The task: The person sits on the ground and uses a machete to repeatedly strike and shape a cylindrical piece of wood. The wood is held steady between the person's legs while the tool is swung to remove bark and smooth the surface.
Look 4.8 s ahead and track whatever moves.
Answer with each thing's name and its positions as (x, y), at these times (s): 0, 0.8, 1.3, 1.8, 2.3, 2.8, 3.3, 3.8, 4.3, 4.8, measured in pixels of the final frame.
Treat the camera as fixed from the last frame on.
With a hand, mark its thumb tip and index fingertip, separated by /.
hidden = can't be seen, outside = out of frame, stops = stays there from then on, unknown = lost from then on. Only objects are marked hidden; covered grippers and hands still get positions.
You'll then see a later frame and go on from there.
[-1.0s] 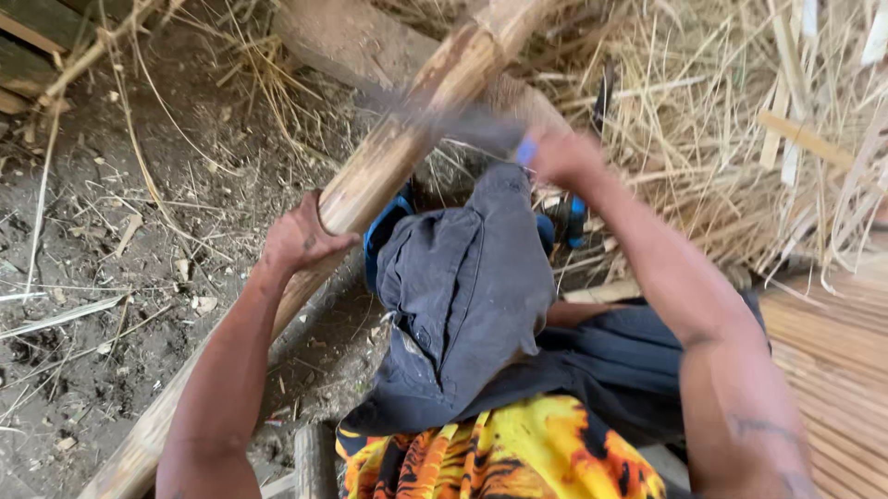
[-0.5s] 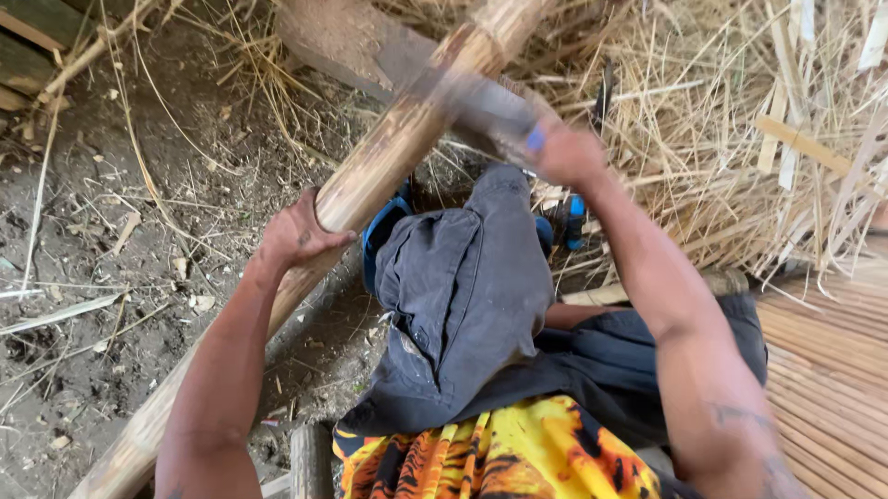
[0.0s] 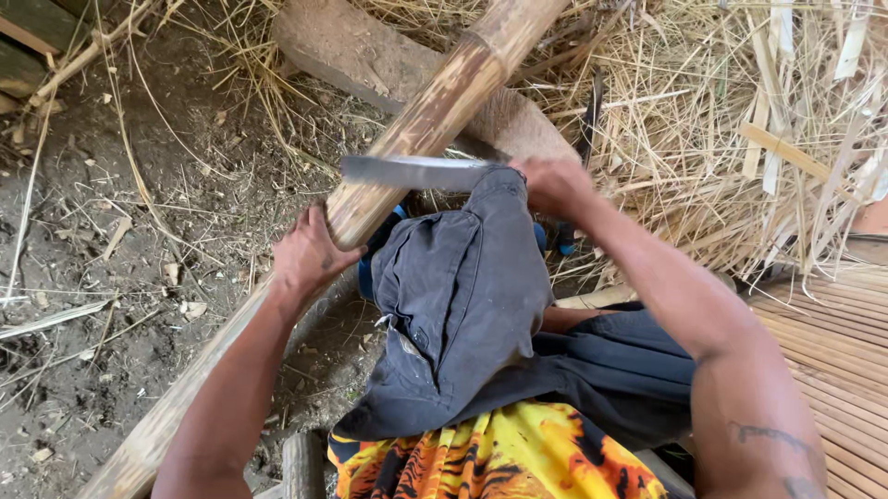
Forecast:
long wooden pole: (327, 244) (339, 245) (304, 241) (297, 246) (300, 248) (297, 258) (297, 258) (314, 252) (324, 249) (327, 252)
machete with blue handle: (447, 173) (652, 35) (537, 74) (588, 24) (566, 39) (583, 39) (545, 54) (580, 36) (505, 83) (504, 83)
left hand: (363, 248)/(316, 206) (373, 258)/(321, 201) (340, 244)/(296, 193) (341, 242)/(294, 197) (350, 244)/(296, 195) (363, 246)/(303, 199) (365, 249)/(305, 201) (366, 248)/(316, 200) (367, 244)/(322, 200) (372, 251)/(322, 194)
right hand: (538, 159)/(551, 165) (651, 70)/(662, 93) (559, 141)/(580, 138) (582, 49)/(597, 62) (550, 79)/(569, 87) (583, 76)/(594, 92) (553, 102)/(573, 107) (589, 87)/(611, 96) (532, 142)/(551, 134) (543, 142)/(563, 145)

